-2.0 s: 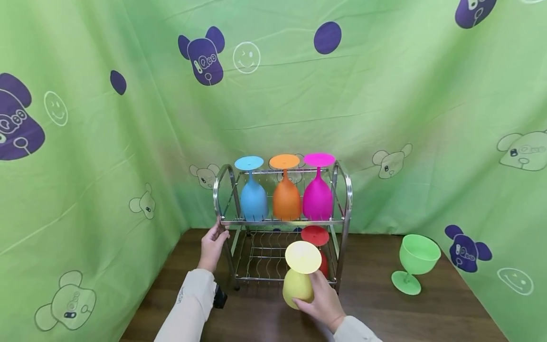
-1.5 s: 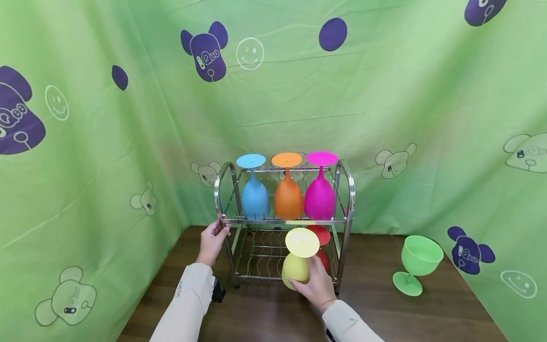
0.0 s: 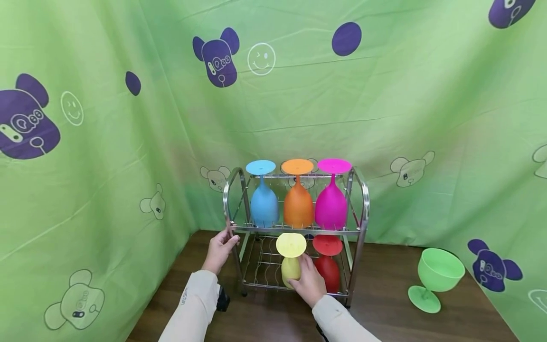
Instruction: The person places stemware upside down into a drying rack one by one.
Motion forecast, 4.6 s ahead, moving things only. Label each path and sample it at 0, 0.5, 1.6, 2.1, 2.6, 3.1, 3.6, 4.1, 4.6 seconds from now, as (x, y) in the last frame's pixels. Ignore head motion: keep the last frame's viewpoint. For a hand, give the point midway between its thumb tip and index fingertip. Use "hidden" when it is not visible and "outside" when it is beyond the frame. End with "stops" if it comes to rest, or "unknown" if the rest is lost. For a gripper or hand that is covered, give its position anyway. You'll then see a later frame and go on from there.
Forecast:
left hand: (252, 230) (252, 232) (252, 234) (248, 241) (245, 263) (265, 273) (285, 278) (331, 291) (362, 309)
right hand: (306, 267) (307, 269) (313, 269) (315, 273) (336, 285) (374, 293) (423, 300) (458, 301) (466, 287)

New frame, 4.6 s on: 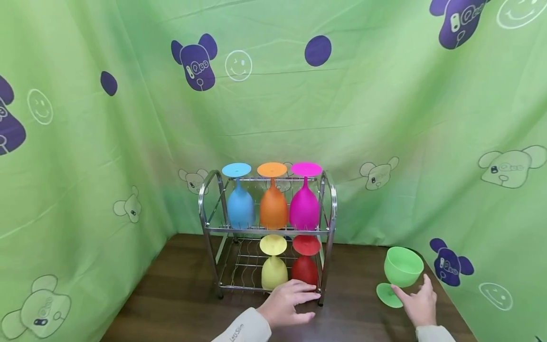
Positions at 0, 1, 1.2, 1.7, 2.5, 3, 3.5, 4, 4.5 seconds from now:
green plastic goblet: (400, 275) (400, 272) (398, 273) (389, 281) (349, 295) (318, 301) (314, 300) (309, 296) (309, 280)
left hand: (331, 304) (323, 327) (322, 328) (322, 326) (319, 306) (319, 297) (317, 296) (310, 296) (307, 287)
right hand: (425, 281) (418, 273) (417, 275) (410, 280) (364, 293) (331, 303) (320, 303) (319, 298) (340, 281)

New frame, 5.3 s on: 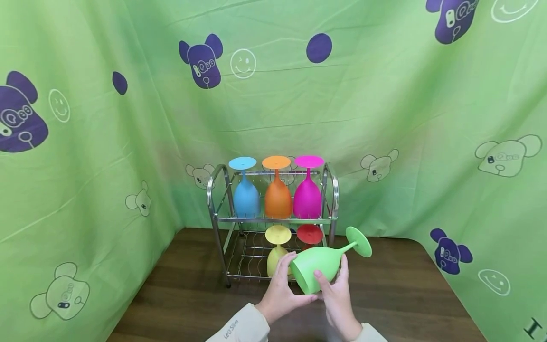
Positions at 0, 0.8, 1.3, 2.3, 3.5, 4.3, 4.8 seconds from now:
green plastic goblet: (324, 264) (323, 265) (315, 266) (296, 274) (290, 273) (277, 267) (267, 262)
left hand: (321, 274) (311, 268) (304, 266) (253, 243) (231, 219) stops
right hand: (344, 259) (340, 263) (330, 269) (310, 279) (304, 280) (291, 275) (281, 268)

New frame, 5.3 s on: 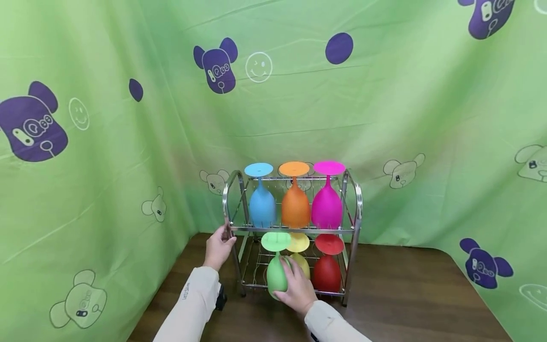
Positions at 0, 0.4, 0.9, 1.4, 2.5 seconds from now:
green plastic goblet: (277, 268) (275, 265) (271, 263) (264, 263) hidden
right hand: (292, 274) (289, 270) (285, 270) (280, 267) unknown

